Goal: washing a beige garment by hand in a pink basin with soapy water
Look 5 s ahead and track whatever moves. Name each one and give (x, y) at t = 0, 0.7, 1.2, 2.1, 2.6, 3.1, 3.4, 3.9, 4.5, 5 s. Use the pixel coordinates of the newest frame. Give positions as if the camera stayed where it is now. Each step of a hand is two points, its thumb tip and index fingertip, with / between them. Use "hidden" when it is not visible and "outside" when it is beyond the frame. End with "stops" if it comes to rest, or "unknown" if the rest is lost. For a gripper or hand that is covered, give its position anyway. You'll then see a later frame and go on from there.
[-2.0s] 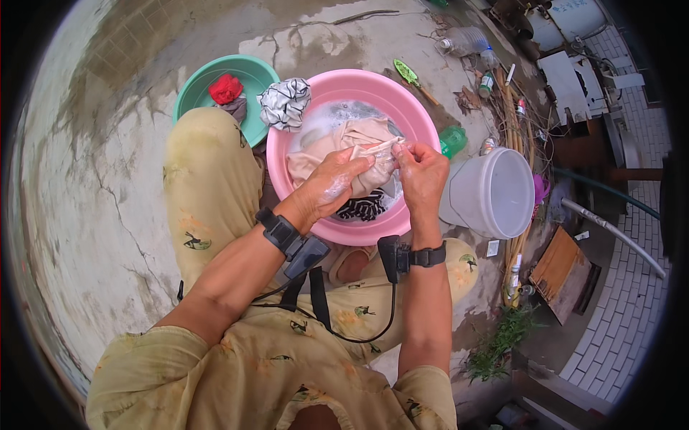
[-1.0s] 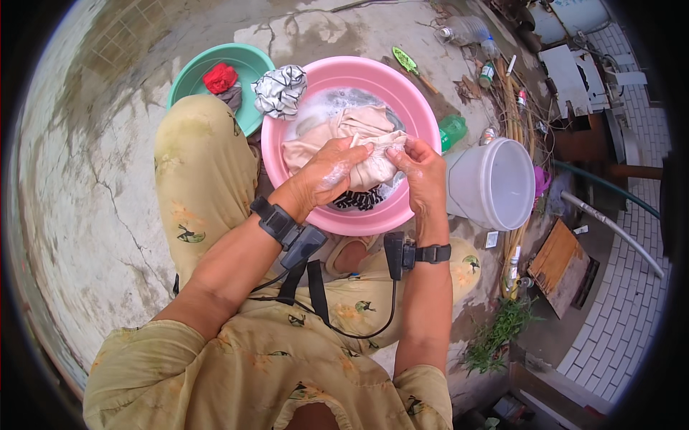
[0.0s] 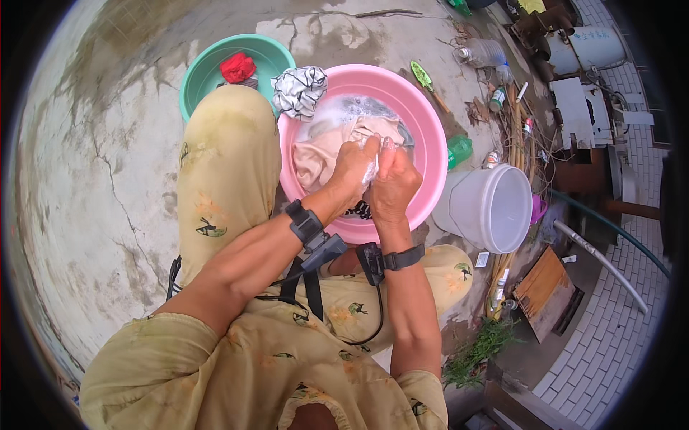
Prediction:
beige garment: (342, 145) (347, 147) (344, 147) (365, 134) (379, 163) (377, 173) (390, 161) (390, 164) (345, 147) (339, 150)
left hand: (379, 136)/(383, 152) (388, 150)/(390, 168) (385, 148)/(389, 168) (381, 146)/(381, 165) (380, 124)/(390, 141) (392, 131)/(399, 144) (392, 154)/(404, 145) (390, 137)/(396, 142) (376, 141)/(385, 161) (375, 135)/(385, 152)
right hand: (382, 144)/(380, 166) (402, 146)/(397, 165) (395, 149)/(392, 170) (393, 144)/(390, 163) (424, 149)/(412, 144) (394, 172)/(386, 178) (430, 163)/(424, 157) (437, 159)/(435, 155) (374, 146)/(378, 166) (374, 152)/(382, 140)

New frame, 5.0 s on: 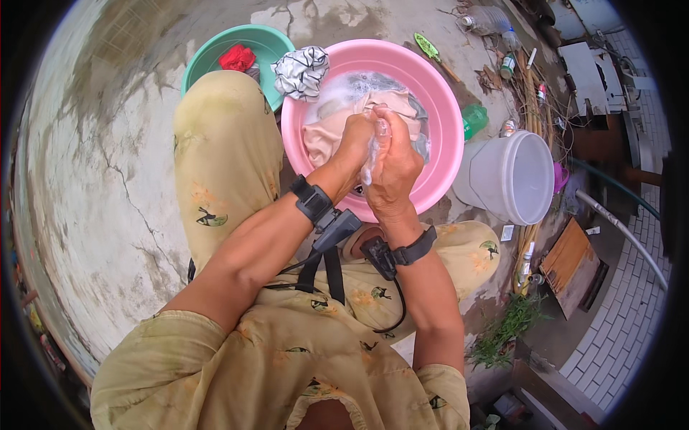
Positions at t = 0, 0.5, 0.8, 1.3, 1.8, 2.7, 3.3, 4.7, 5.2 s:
beige garment: (344, 124) (375, 111) (348, 122) (393, 139) (387, 129) (395, 129) (351, 122) (356, 124) (361, 126)
left hand: (381, 106)/(395, 123) (393, 115)/(401, 130) (389, 115)/(399, 131) (401, 103)/(417, 117) (386, 94)/(399, 105) (392, 92)/(409, 100) (393, 118)/(402, 134) (401, 128)/(410, 139) (398, 128)/(407, 143)
right hand: (380, 121)/(388, 107) (400, 115)/(404, 104) (390, 120)/(397, 106) (456, 111)/(429, 111) (419, 138)/(420, 131) (441, 111)/(430, 113) (400, 102)/(404, 121) (412, 116)/(411, 134) (415, 113)/(413, 128)

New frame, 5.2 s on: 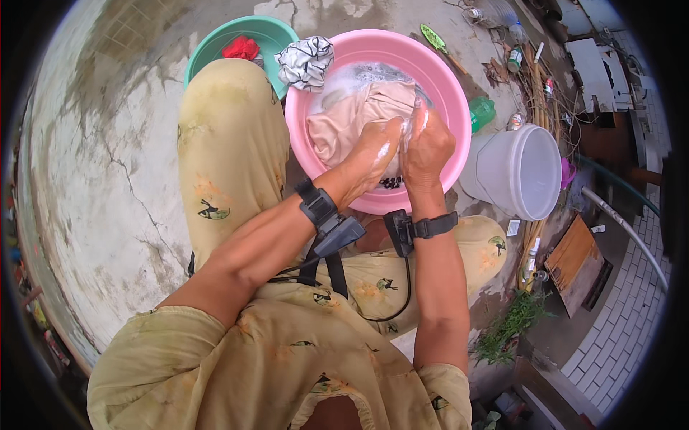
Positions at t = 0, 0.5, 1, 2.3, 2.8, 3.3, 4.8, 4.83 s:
beige garment: (358, 116) (396, 121) (383, 115) (407, 120) (351, 115) (356, 114) (399, 134) (398, 134)
left hand: (396, 117)/(406, 132) (388, 90)/(405, 101) (374, 75)/(389, 78) (409, 115)/(409, 108) (387, 97)/(399, 109) (390, 106)/(399, 120) (407, 112)/(396, 102) (408, 114)/(395, 103)
right hand: (414, 102)/(412, 118) (455, 100)/(436, 98) (436, 127)/(432, 128) (459, 109)/(453, 109) (389, 110)/(391, 119) (402, 100)/(403, 116) (445, 121)/(443, 117) (447, 121)/(447, 116)

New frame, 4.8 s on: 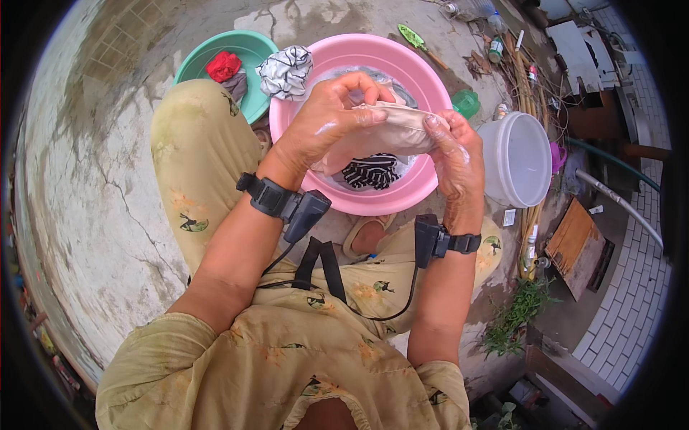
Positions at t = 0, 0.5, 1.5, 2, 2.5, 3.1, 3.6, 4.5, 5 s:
beige garment: (382, 134) (379, 133) (384, 131) (385, 133) (343, 121) (339, 122) (344, 121) (385, 127) (342, 122)
left hand: (389, 114)/(376, 104) (387, 116)/(381, 96) (377, 110)/(380, 104) (391, 104)/(399, 117) (378, 119)/(390, 130) (371, 112)/(384, 130) (374, 118)/(384, 127) (384, 109)/(390, 108) (371, 114)/(387, 119)
right hand: (431, 118)/(431, 113) (430, 141)/(431, 129) (440, 118)/(438, 106) (433, 114)/(432, 107) (389, 100)/(395, 113) (395, 105)/(398, 101) (391, 104)/(396, 103) (437, 103)/(426, 102) (388, 100)/(397, 121)

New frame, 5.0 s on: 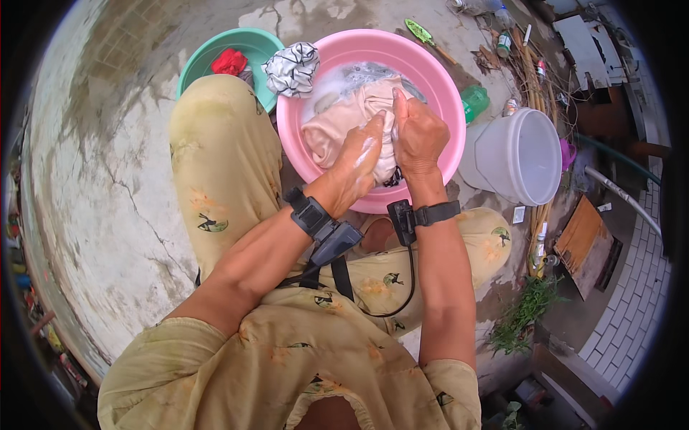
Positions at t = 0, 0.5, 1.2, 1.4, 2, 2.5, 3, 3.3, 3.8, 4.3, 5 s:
beige garment: (350, 120) (361, 110) (365, 118) (370, 108) (394, 127) (388, 128) (372, 128) (364, 123) (354, 111) (388, 142) (397, 142)
left hand: (379, 112)/(395, 117) (373, 123)/(391, 134) (382, 117)/(397, 122) (370, 118)/(382, 124) (392, 103)/(407, 106) (388, 107)/(399, 107) (353, 93)/(363, 90) (338, 85)/(347, 77) (338, 76)/(349, 75) (379, 111)/(385, 110) (401, 125)/(409, 110)
right hand: (396, 97)/(405, 119) (366, 119)/(372, 133) (396, 103)/(402, 125) (367, 115)/(375, 135) (456, 102)/(438, 110) (432, 97)/(417, 119) (570, 239)/(562, 230) (436, 294)/(433, 293) (356, 279)/(355, 279) (356, 277)/(355, 278) (354, 282)/(355, 284)

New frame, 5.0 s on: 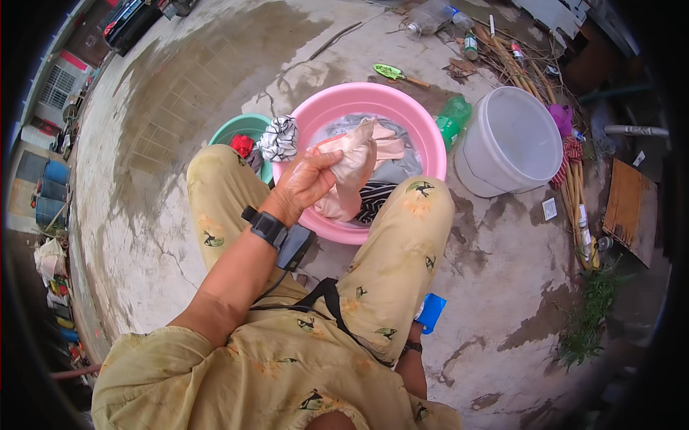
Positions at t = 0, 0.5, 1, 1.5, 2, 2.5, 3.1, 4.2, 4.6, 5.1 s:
beige garment: (350, 167) (346, 148) (325, 153) (330, 156) (321, 154) (345, 159) (310, 160) (311, 156) (311, 161) (304, 163)
left hand: (342, 150)/(355, 138) (336, 144)/(357, 131) (338, 158)/(354, 144) (343, 163)/(359, 149) (343, 171)/(358, 153) (340, 153)/(354, 146) (339, 152)/(358, 162) (337, 148)/(353, 159) (340, 152)/(355, 163) (341, 150)/(357, 164)
right hand: (395, 325)/(396, 327) (462, 191)/(464, 184) (358, 154)/(369, 152) (368, 154)/(373, 150) (359, 156)/(361, 152) (378, 130)/(377, 140) (320, 152)/(333, 168) (325, 149)/(335, 161) (332, 144)/(340, 152) (336, 145)/(336, 134)

